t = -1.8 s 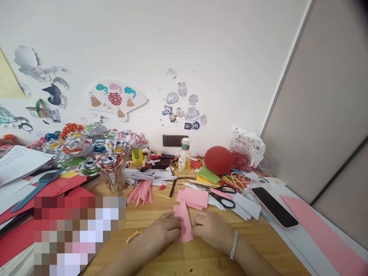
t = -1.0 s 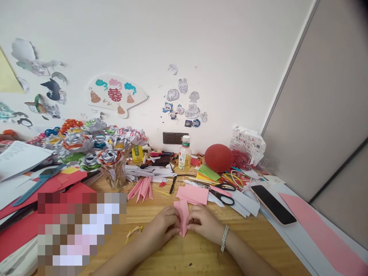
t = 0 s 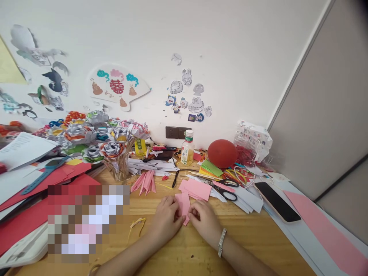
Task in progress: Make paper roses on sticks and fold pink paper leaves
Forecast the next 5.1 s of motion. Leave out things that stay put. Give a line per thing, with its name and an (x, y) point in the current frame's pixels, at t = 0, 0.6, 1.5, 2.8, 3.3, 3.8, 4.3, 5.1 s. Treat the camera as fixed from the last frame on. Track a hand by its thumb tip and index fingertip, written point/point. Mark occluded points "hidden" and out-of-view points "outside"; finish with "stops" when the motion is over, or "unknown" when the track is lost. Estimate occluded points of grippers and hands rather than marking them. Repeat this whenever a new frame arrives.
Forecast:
pink paper leaf: (183, 207) (184, 207) (183, 209) (187, 217) (185, 213) (185, 213) (185, 209) (185, 207)
left hand: (183, 216)/(180, 218) (183, 216)/(180, 218) (173, 202)/(177, 194) (184, 226)/(184, 233) (178, 226)/(181, 233) (184, 221)/(181, 225) (184, 214)/(180, 218) (182, 213)/(180, 216)
right hand: (191, 214)/(190, 219) (189, 235)/(185, 232) (190, 233)/(187, 232) (192, 233)/(188, 228) (189, 225)/(188, 225) (187, 223)/(189, 221) (187, 215)/(190, 216) (189, 232)/(186, 231)

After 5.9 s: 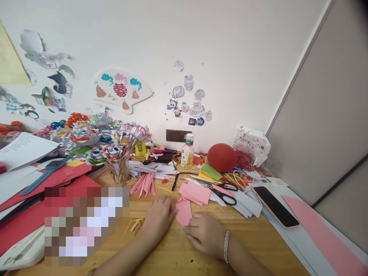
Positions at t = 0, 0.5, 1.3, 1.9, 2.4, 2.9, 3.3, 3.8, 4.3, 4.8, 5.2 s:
pink paper leaf: (183, 212) (182, 215) (181, 214) (181, 212) (182, 212) (182, 211) (183, 211) (182, 210) (183, 209) (180, 231) (183, 218)
left hand: (173, 208)/(171, 208) (170, 210)/(183, 200) (171, 214)/(172, 219) (172, 214)/(172, 218) (172, 213)/(173, 219) (171, 210)/(173, 214) (180, 220)/(184, 218) (171, 221)/(177, 215) (168, 226)/(175, 210) (176, 228)/(184, 202) (174, 219)/(171, 217)
right hand: (188, 236)/(186, 235) (191, 226)/(194, 223) (188, 221)/(191, 218) (190, 216)/(190, 218) (192, 217)/(191, 220) (192, 213)/(192, 217) (191, 213)/(189, 213) (190, 221)/(186, 217) (193, 223)/(189, 222) (194, 220)/(182, 218) (190, 223)/(195, 218)

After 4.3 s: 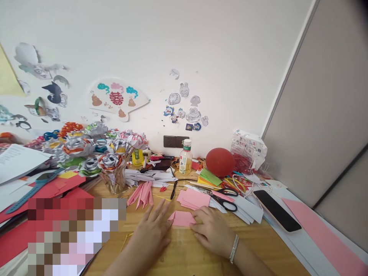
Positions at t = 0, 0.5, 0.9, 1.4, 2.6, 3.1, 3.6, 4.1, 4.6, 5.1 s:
pink paper leaf: (182, 219) (181, 244) (183, 229) (184, 224) (183, 221) (181, 220) (185, 222) (183, 220) (184, 223) (188, 217)
left hand: (167, 238)/(174, 221) (176, 240)/(184, 211) (174, 230)/(170, 228) (174, 228)/(172, 232) (173, 219)/(171, 226) (173, 219)/(170, 228) (176, 221)/(179, 221) (175, 227)/(175, 229) (174, 219)/(173, 224) (187, 245)/(186, 218)
right hand: (193, 234)/(189, 233) (194, 230)/(182, 229) (190, 233)/(195, 227) (193, 227)/(195, 226) (192, 220)/(193, 225) (185, 227)/(179, 228) (197, 230)/(190, 228) (191, 220)/(188, 224) (191, 218)/(187, 220) (183, 236)/(182, 217)

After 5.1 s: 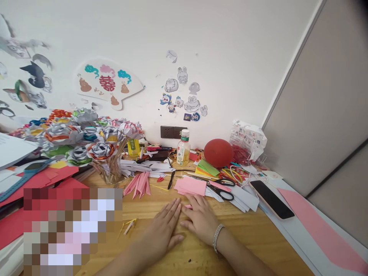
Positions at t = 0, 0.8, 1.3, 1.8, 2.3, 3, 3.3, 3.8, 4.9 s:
pink paper leaf: (185, 206) (179, 208) (175, 215) (144, 183) (149, 191) stops
pink paper sheet with folds: hidden hidden hidden hidden hidden (190, 190) (188, 199) (185, 205) (181, 217)
flat pink paper sheet: hidden hidden hidden hidden hidden (190, 187) (188, 197) (185, 202) (181, 204)
left hand: (184, 232)/(184, 207) (162, 216)/(165, 206) (171, 214)/(166, 221) (144, 185)/(146, 183) (166, 211)/(169, 216) (166, 210)/(170, 194) (165, 215)/(173, 200) (167, 215)/(173, 201) (186, 239)/(193, 226)
right hand: (180, 224)/(179, 206) (189, 220)/(186, 206) (189, 214)/(183, 202) (203, 199)/(196, 193) (202, 194)/(196, 192) (202, 194)/(201, 201) (199, 202)/(199, 208) (200, 210)/(195, 215) (190, 217)/(187, 220)

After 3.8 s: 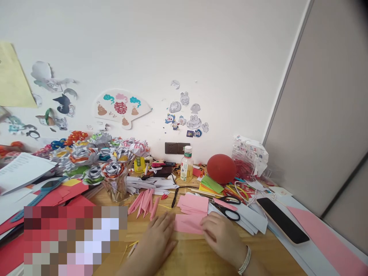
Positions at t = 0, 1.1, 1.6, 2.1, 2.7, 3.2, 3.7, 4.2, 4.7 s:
pink paper sheet with folds: (190, 225) (186, 239) (184, 244) (182, 244) (181, 242) (179, 237) (180, 233) stops
left hand: (171, 236)/(177, 220) (191, 265)/(198, 249) (191, 262)/(193, 267) unknown
right hand: (205, 231)/(200, 236) (195, 239)/(191, 242) (193, 261)/(187, 252) (195, 242)/(185, 243) (190, 250)/(181, 241) (188, 242)/(183, 238) (187, 245)/(176, 245) (189, 247)/(177, 246) (190, 240)/(184, 242)

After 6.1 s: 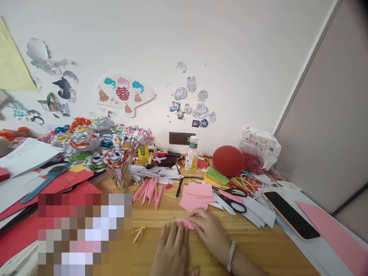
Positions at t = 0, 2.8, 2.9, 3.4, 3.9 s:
left hand: (192, 260)/(189, 230) (187, 241)/(187, 248) (188, 243)/(190, 249) (184, 233)/(184, 240) (188, 228)/(186, 236)
right hand: (195, 223)/(185, 223) (200, 238)/(192, 239) (198, 238)/(193, 241) (191, 235)/(191, 233) (191, 231)/(193, 233)

